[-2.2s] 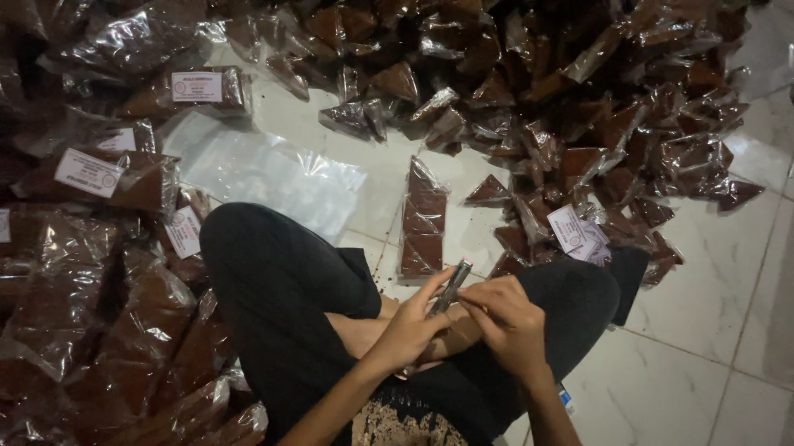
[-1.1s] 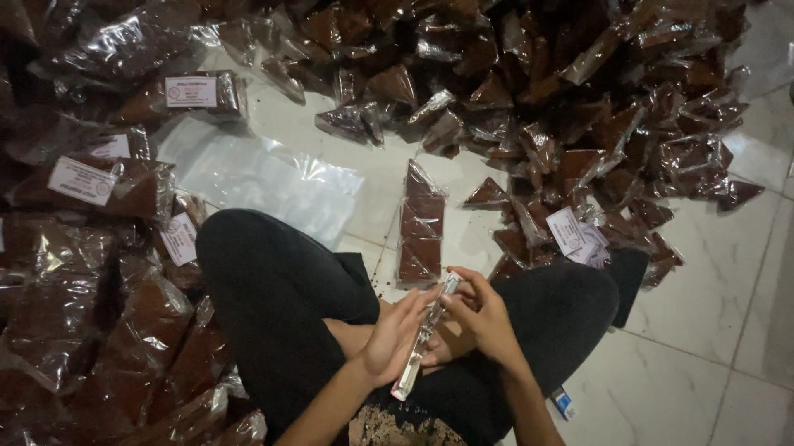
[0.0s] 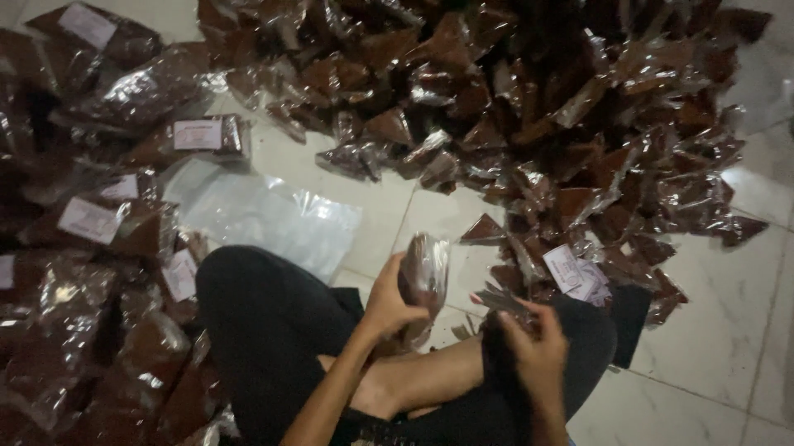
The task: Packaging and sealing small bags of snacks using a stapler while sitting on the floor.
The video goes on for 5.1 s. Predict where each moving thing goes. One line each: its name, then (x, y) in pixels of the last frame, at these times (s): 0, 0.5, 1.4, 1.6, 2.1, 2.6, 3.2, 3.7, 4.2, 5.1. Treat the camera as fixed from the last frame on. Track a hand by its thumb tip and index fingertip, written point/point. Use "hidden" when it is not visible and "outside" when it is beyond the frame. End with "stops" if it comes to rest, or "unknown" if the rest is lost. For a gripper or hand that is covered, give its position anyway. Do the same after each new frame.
metal stapler: (506, 305) (503, 317) (470, 295) (466, 292) (473, 297) stops
filled bag of brown snacks: (423, 280) (430, 351) outside hidden hidden hidden hidden hidden hidden hidden
clear plastic bag: hidden hidden hidden hidden (375, 242) (335, 239) (369, 248) (369, 249) (360, 263) (366, 264)
wrapped brown snack wedge: hidden hidden hidden hidden hidden hidden hidden (454, 251) (434, 253) (395, 281)
left hand: (426, 314)/(410, 255) (444, 371)/(423, 317) (72, 292)/outside (356, 267)/(330, 234) (394, 264)/(380, 269) (349, 238)/(330, 267) (408, 271)/(414, 259) (404, 243)/(396, 233) (406, 272)/(396, 264) (377, 276)/(379, 276)
right hand: (506, 323)/(519, 308) (546, 292)/(512, 302) (459, 283)/(476, 284) (463, 283)/(482, 279) (554, 79)/(606, 37) (447, 235)/(459, 193) (450, 238)/(446, 205) (470, 237)/(468, 255) (408, 259)/(435, 243) (393, 296)/(397, 286)

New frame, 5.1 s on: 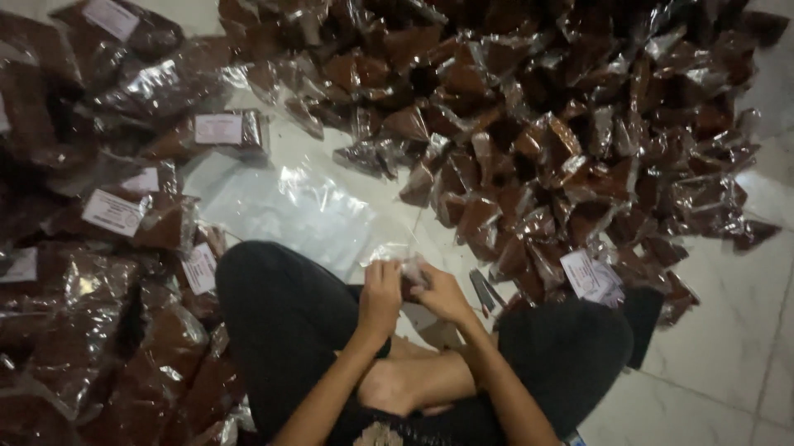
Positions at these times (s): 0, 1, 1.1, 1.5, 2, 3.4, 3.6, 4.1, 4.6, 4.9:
clear plastic bag: (385, 258) (386, 244) (386, 247) (378, 243) (381, 253) (383, 226) (382, 221) (391, 245) (383, 230) (383, 230)
wrapped brown snack wedge: (412, 275) (392, 256) (393, 256) (381, 257) (368, 257) (376, 219) (373, 215) (381, 237) (373, 225) (373, 225)
wrapped brown snack wedge: hidden (494, 224) (451, 232) (426, 282) (415, 267) (396, 227) (393, 224) (405, 245) (396, 231) (396, 231)
wrapped brown snack wedge: hidden hidden hidden hidden hidden (451, 242) (435, 269) (455, 256) (446, 261) (456, 268)
left hand: (397, 269)/(399, 270) (447, 242)/(437, 234) (448, 264)/(441, 252) (403, 258)/(398, 222) (416, 286)/(410, 240) (405, 271)/(409, 233) (394, 260)/(395, 250) (411, 272)/(408, 265) (449, 279)/(432, 253) (440, 276)/(441, 271)
right hand: (410, 290)/(414, 280) (473, 228)/(508, 212) (442, 233)/(475, 218) (426, 285)/(433, 258) (424, 278)/(419, 249) (432, 256)/(462, 222) (428, 278)/(432, 250) (443, 266)/(468, 235) (487, 242)/(461, 234) (489, 238)/(486, 244)

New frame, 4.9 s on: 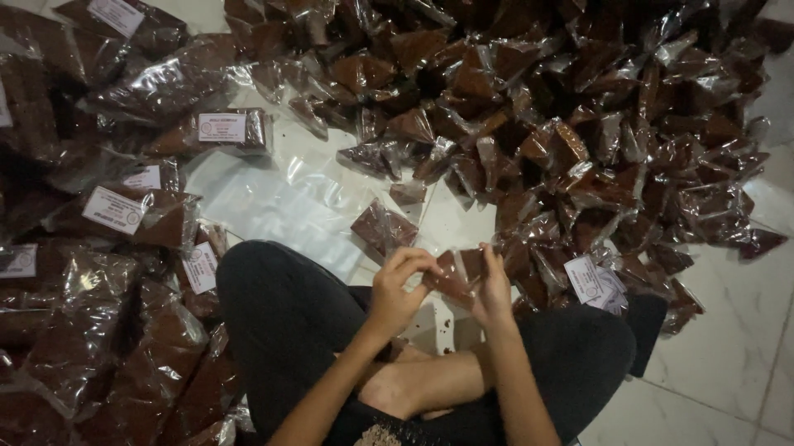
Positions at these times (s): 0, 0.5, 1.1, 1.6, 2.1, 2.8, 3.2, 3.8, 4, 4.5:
clear plastic bag: (383, 232) (383, 232) (386, 233) (383, 243) (375, 245) (381, 251) (381, 251) (372, 239) (367, 222) (362, 223)
wrapped brown snack wedge: (373, 225) (373, 225) (369, 225) (372, 234) (358, 235) (356, 233) (356, 233) (352, 226) (348, 207) (338, 200)
wrapped brown snack wedge: (396, 234) (396, 234) (391, 234) (394, 244) (383, 242) hidden hidden (373, 225) (369, 210) (357, 210)
wrapped brown snack wedge: (455, 273) (447, 250) (416, 284) (426, 273) (407, 277) (405, 273) (405, 273) (386, 251) (381, 245) (370, 232)
wrapped brown snack wedge: (407, 192) (407, 192) (407, 192) (407, 192) (407, 192) (409, 190) (432, 210) (443, 249) (431, 273) (398, 256)
left hand: (440, 279)/(440, 274) (425, 259)/(424, 270) (402, 272)/(400, 269) (412, 286)/(406, 284) (413, 286)/(412, 276) (424, 203)/(426, 181) (418, 215)/(414, 205) (407, 268)/(405, 233) (417, 267)/(404, 232) (402, 277)/(398, 249)
right hand: (489, 241)/(487, 247) (422, 254)/(442, 237) (414, 304)/(405, 267) (428, 273)/(424, 273) (417, 275)/(410, 270) (480, 224)/(506, 205) (458, 249)/(465, 242) (433, 271)/(444, 245) (419, 298)/(429, 274) (414, 262)/(411, 247)

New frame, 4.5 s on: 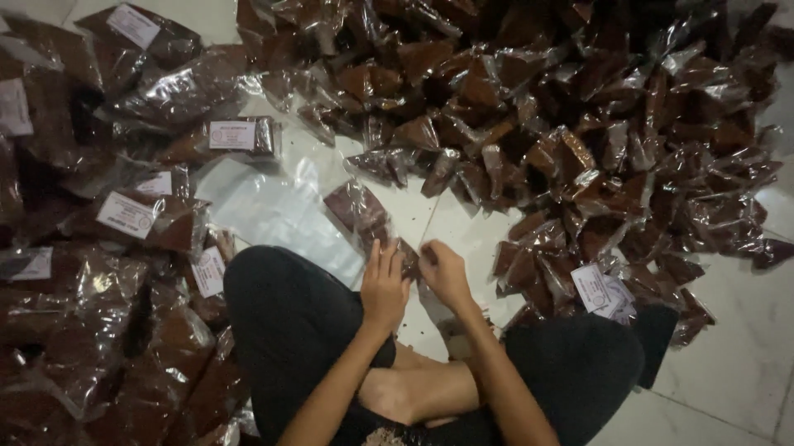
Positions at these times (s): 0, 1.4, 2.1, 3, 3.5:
clear plastic bag: (370, 227) (411, 264) (400, 253) (380, 217) (377, 219)
wrapped brown snack wedge: (346, 203) (377, 254) (366, 237) (351, 194) (351, 194)
wrapped brown snack wedge: (365, 213) (400, 251) (388, 238) (370, 193) (370, 202)
wrapped brown snack wedge: (377, 235) (427, 268) (419, 256) (397, 227) (384, 230)
wrapped brown snack wedge: (404, 260) (449, 273) (435, 258) (408, 235) (399, 238)
white paper label: (589, 286) (589, 286) (589, 286) (600, 273) (470, 317)
left hand: (408, 281)/(405, 253) (360, 217)/(356, 217) (449, 268)/(418, 232) (416, 253)/(406, 213) (418, 283)/(416, 273)
right hand: (420, 267)/(417, 251) (491, 255)/(477, 266) (457, 270)/(444, 273) (612, 274)/(615, 265) (483, 302)/(492, 277)

